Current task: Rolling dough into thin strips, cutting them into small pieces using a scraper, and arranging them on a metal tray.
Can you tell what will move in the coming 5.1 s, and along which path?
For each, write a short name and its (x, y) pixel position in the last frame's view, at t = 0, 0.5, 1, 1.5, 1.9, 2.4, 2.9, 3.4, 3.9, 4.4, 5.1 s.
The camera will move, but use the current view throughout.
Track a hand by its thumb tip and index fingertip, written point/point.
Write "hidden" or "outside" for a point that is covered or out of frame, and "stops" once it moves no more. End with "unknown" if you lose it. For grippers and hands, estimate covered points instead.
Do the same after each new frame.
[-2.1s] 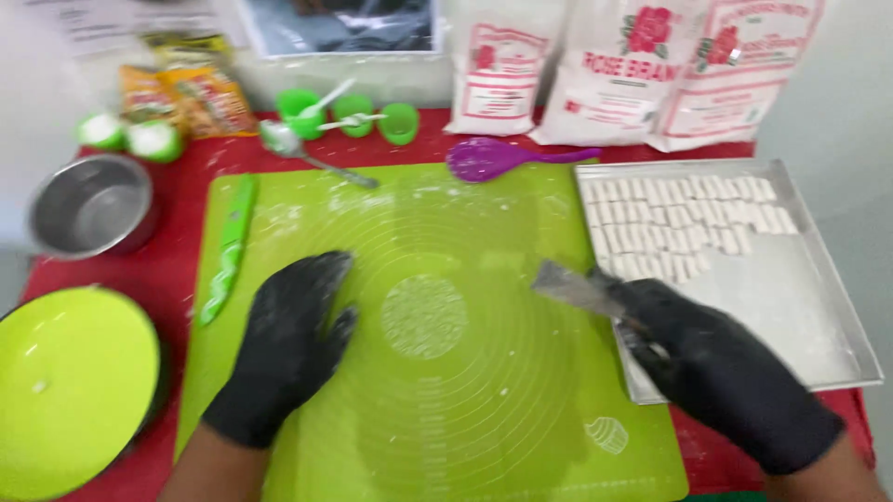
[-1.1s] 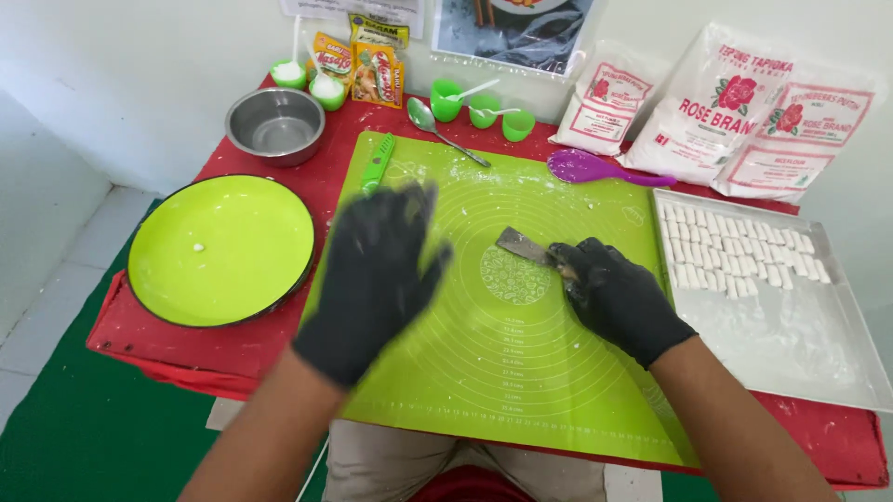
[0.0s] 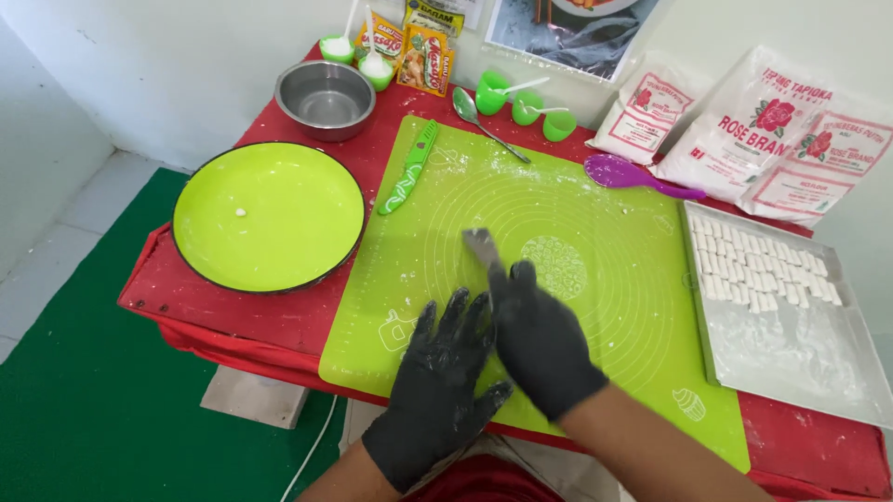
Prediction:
metal scraper with wooden handle: (497, 273) (494, 314) (481, 286) (458, 270) (517, 294) (529, 271) (618, 247) (604, 257) (570, 253) (595, 221) (650, 421)
left hand: (509, 382)/(499, 317) (513, 415)/(498, 341) (508, 423)/(493, 348) (504, 431)/(493, 352) (511, 426)/(498, 345) (511, 427)/(502, 346) (523, 422)/(507, 341) (584, 424)/(586, 353) (583, 422)/(585, 350) (582, 423)/(584, 349) (623, 477)/(633, 399)
right hand: (511, 308)/(498, 267) (511, 349)/(506, 321) (488, 325)/(474, 277) (474, 308)/(460, 271) (529, 335)/(517, 294) (543, 312)/(532, 275) (623, 272)/(615, 248) (607, 282)/(604, 253) (579, 282)/(570, 249) (602, 254)/(595, 223) (663, 474)/(658, 424)

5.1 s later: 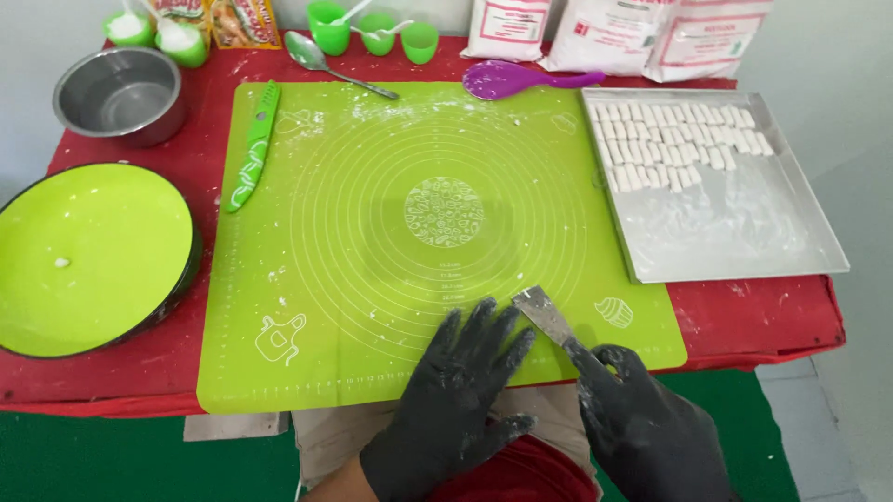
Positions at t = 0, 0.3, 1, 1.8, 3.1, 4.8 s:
metal scraper with wooden handle: (569, 344) (558, 311) (550, 174) (514, 120) (514, 171) (566, 164)
left hand: (537, 417)/(532, 335) (534, 421)/(533, 339) (531, 423)/(531, 339) (531, 427)/(526, 341) (521, 432)/(523, 336) (382, 201)/(374, 156)
right hand: (592, 392)/(575, 345) (570, 358)/(558, 312) (553, 202)/(551, 177) (525, 150)/(518, 120) (529, 188)/(523, 170) (352, 267)/(338, 163)

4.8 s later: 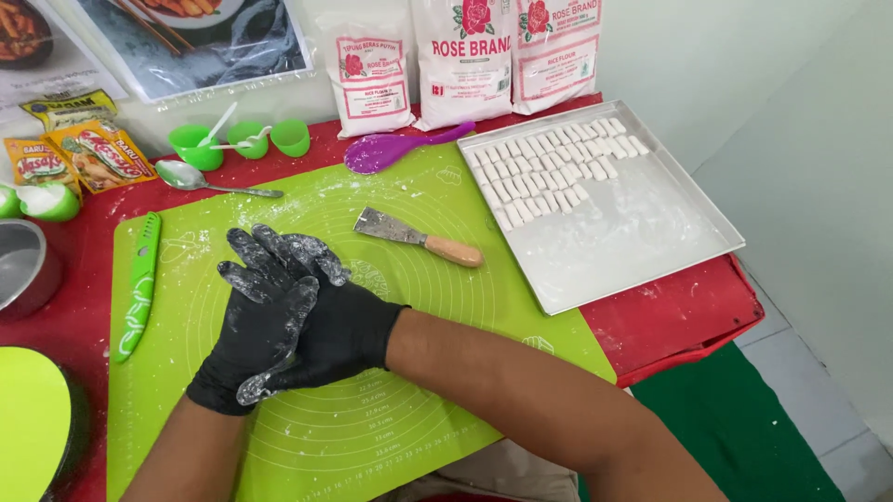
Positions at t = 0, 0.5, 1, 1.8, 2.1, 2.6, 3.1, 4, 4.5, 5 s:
Rose Brand white rice flour bag: (558, 45) (558, 45) (558, 45) (558, 45) (558, 45) (558, 45) (558, 45) (558, 45) (561, 29) (571, 31)
left hand: (301, 292)/(281, 251) (320, 274)/(303, 231) (362, 320)/(358, 257) (304, 235)/(286, 214) (244, 235)/(244, 223) (200, 214)/(237, 239) (215, 227)/(258, 186) (243, 230)/(240, 196) (255, 236)/(263, 203) (260, 237)/(270, 206)
right hand: (248, 390)/(212, 288) (260, 394)/(223, 267) (270, 289)/(237, 249) (304, 231)/(303, 221) (332, 188)/(334, 203) (325, 186)/(291, 189) (266, 287)/(234, 228) (607, 26)/(601, 25) outside outside

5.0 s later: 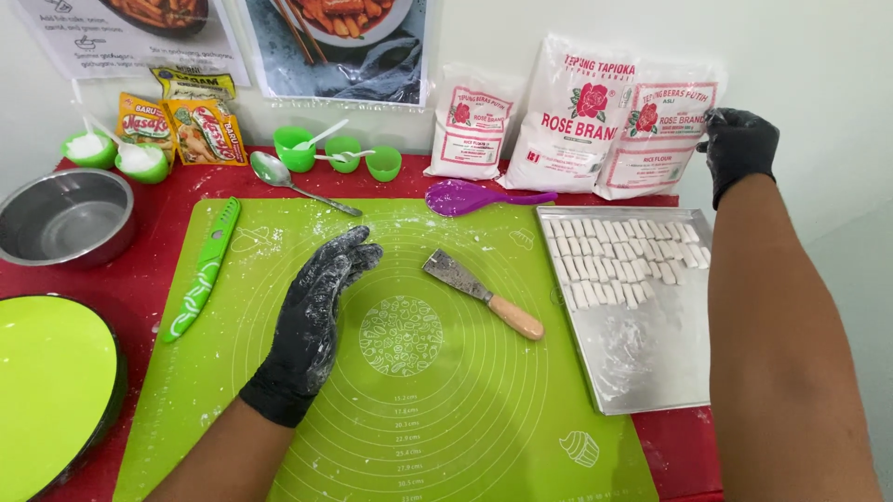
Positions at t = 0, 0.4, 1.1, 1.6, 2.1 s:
Rose Brand white rice flour bag: (661, 134) (672, 130) (594, 78) (261, 143) (258, 151)
left hand: (339, 264)/(354, 234) (341, 263)/(360, 235) (341, 264)/(356, 229) (225, 224)/(291, 201) (188, 217)/(207, 185)
right hand: (706, 110)/(703, 111) (727, 108)/(721, 108) (700, 22)/(705, 30) (336, 125)/(342, 136) (358, 176)/(345, 170)

